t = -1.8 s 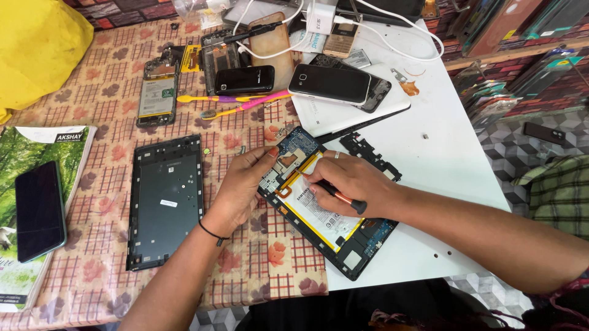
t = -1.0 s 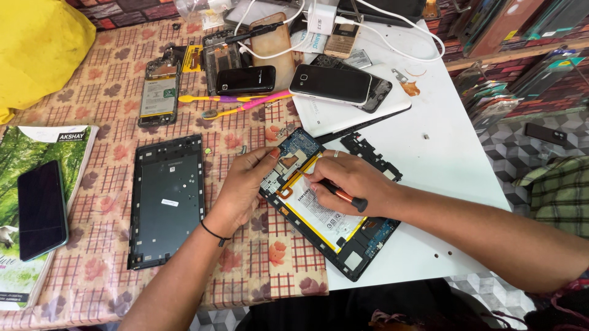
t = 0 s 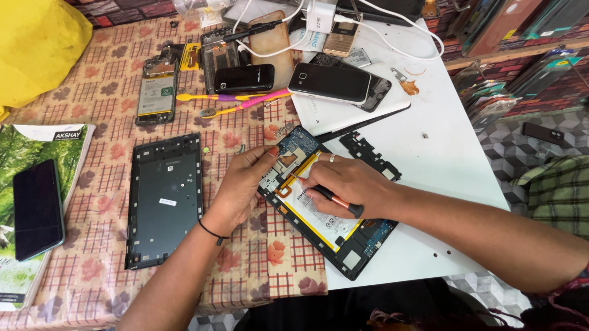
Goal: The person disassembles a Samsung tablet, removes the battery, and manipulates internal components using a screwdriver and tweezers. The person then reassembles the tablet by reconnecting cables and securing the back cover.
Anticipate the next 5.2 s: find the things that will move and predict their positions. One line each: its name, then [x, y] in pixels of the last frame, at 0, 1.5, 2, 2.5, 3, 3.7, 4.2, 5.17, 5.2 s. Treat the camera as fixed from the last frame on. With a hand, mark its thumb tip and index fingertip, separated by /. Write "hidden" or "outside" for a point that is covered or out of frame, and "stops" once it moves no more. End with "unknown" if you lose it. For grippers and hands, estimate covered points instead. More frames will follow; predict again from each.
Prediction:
opened Samsung tablet with exposed battery: [327, 202] [316, 170] [318, 142] [320, 150] [320, 145] [318, 147] stops
orange and black screwdriver: [333, 198] [369, 121] [398, 103] [397, 100] [412, 114] [411, 119] stops
left hand: [274, 153]/[286, 152] [250, 137]/[260, 130] [250, 141]/[256, 132] [257, 141]/[255, 129] [266, 149]/[249, 132] [262, 151]/[253, 135] [268, 154]/[248, 139] [234, 163]/[232, 146] [234, 162]/[232, 146]
right hand: [310, 196]/[314, 186] [346, 113]/[346, 124] [369, 95]/[380, 95] [365, 96]/[379, 93] [383, 103]/[402, 104] [384, 109]/[403, 111] [384, 115]/[402, 116] stops

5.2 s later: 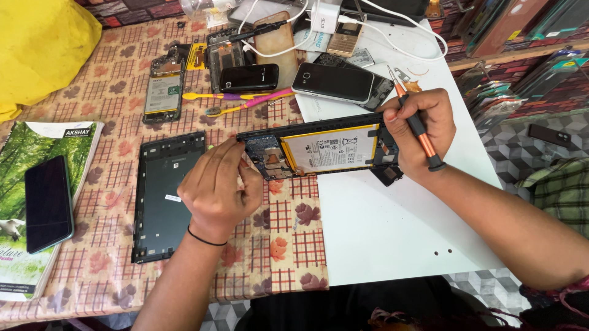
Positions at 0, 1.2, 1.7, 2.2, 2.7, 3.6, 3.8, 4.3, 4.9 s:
orange and black screwdriver: [415, 122] [416, 127] [413, 138] [411, 136] [413, 137] stops
left hand: [238, 160]/[237, 143] [244, 161]/[241, 141] [241, 161]/[237, 139] [246, 161]/[239, 141] [262, 168]/[260, 143] [266, 163]/[264, 139] [269, 167]/[264, 149] [268, 174]/[266, 145] [266, 171]/[266, 143]
right hand: [389, 113]/[408, 111] [392, 116]/[409, 115] [389, 125]/[405, 125] [389, 123]/[405, 123] [390, 124]/[405, 124] stops

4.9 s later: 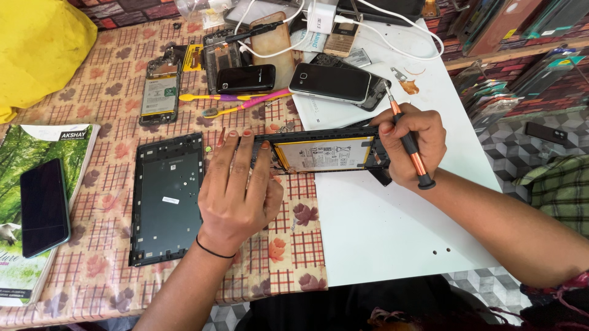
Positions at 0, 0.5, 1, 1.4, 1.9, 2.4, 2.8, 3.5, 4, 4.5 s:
opened Samsung tablet with exposed battery: [317, 152] [314, 154] [314, 149] [318, 145] [317, 160] [293, 136] [290, 136] [292, 138] [294, 141] [296, 143]
orange and black screwdriver: [409, 141] [406, 146] [408, 135] [413, 106] [407, 107] [416, 95] [393, 108] [406, 104] [408, 99] [411, 101]
left hand: [263, 172]/[263, 144] [263, 167]/[258, 151] [254, 146]/[239, 120] [244, 141]/[251, 135] [279, 168]/[282, 156] [248, 150]/[250, 139] [249, 150]/[249, 141] [257, 163]/[253, 155] [259, 163]/[255, 150] [261, 168]/[256, 157]
right hand: [385, 127]/[401, 128] [383, 132]/[397, 133] [386, 121]/[400, 122] [385, 94]/[404, 99] [374, 99]/[391, 97] [397, 70]/[380, 75] [354, 117]/[357, 89] [364, 112]/[371, 93] [368, 118]/[377, 99] [369, 119]/[378, 103]

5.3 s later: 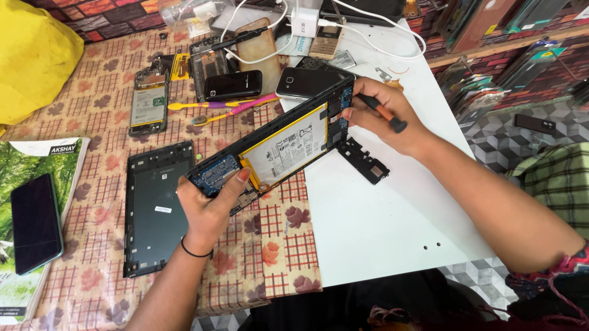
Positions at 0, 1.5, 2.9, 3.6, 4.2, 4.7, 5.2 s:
opened Samsung tablet with exposed battery: [278, 145] [269, 145] [266, 145] [288, 174] [305, 203] [308, 211] [303, 207]
orange and black screwdriver: [380, 109] [376, 101] [372, 102] [394, 96] [329, 161] [323, 165] [316, 163]
left hand: [246, 171]/[240, 162] [226, 155]/[227, 145] [223, 154]/[223, 152] [247, 163]/[248, 164] [251, 159]/[262, 167] [241, 155]/[237, 153] [259, 170]/[259, 161]
right hand: [345, 116]/[345, 109] [351, 92]/[338, 99] [345, 98]/[341, 87] [365, 84]/[368, 81] [304, 169]/[312, 162] [303, 179]/[306, 162] [301, 172]/[295, 154]

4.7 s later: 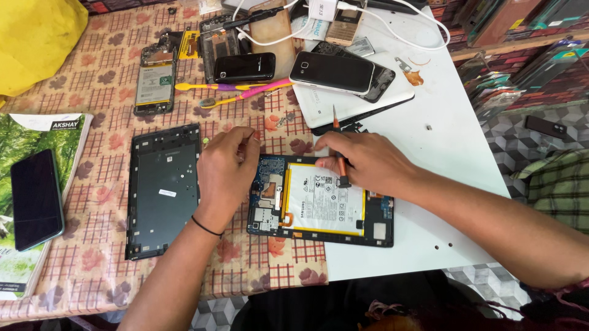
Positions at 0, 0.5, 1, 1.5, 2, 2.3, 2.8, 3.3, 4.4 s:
orange and black screwdriver: [340, 154] [332, 151] [364, 134] [385, 132] [324, 200] [334, 182] [340, 155] [328, 189] [307, 205]
black plastic speaker housing strip: hidden hidden [387, 162] [402, 156] [397, 148] stops
left hand: [255, 138]/[252, 135] [274, 154]/[274, 146] [285, 161]/[278, 152] [285, 157]/[275, 153] [273, 147]/[270, 144] [276, 147]/[272, 146] [274, 191]/[284, 150] [274, 195]/[283, 148] [158, 151]/[163, 149]
right hand: [318, 167]/[322, 150] [316, 160]/[311, 141] [353, 146]/[356, 136] [390, 133]/[384, 132] [331, 261]/[297, 181] [343, 237]/[301, 146] [320, 185]/[329, 157] [315, 205]/[305, 185] [307, 219]/[300, 211]

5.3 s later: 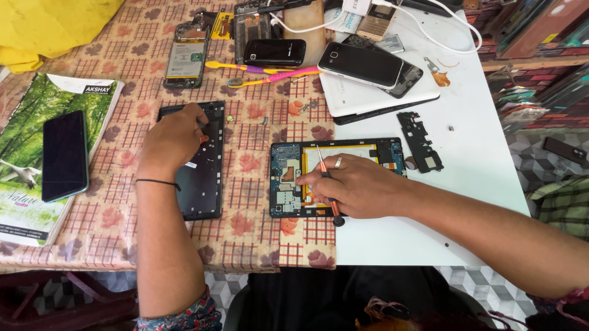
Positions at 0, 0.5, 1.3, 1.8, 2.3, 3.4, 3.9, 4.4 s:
orange and black screwdriver: [329, 187] [328, 188] [331, 189] [332, 189] [332, 189] [338, 177] [363, 137] [377, 115]
left hand: [202, 135]/[200, 123] [195, 138]/[195, 122] [264, 150]/[268, 141] [291, 166]/[295, 156] [294, 163]/[297, 148] [301, 190]/[310, 124] [303, 190]/[310, 125] [286, 119]/[290, 108]
right hand: [325, 198]/[325, 191] [325, 200]/[327, 193] [323, 200]/[332, 193] [321, 203]/[332, 193] [322, 203]/[335, 194] [322, 195]/[324, 179] [362, 143]/[336, 122] [365, 117]/[357, 109]

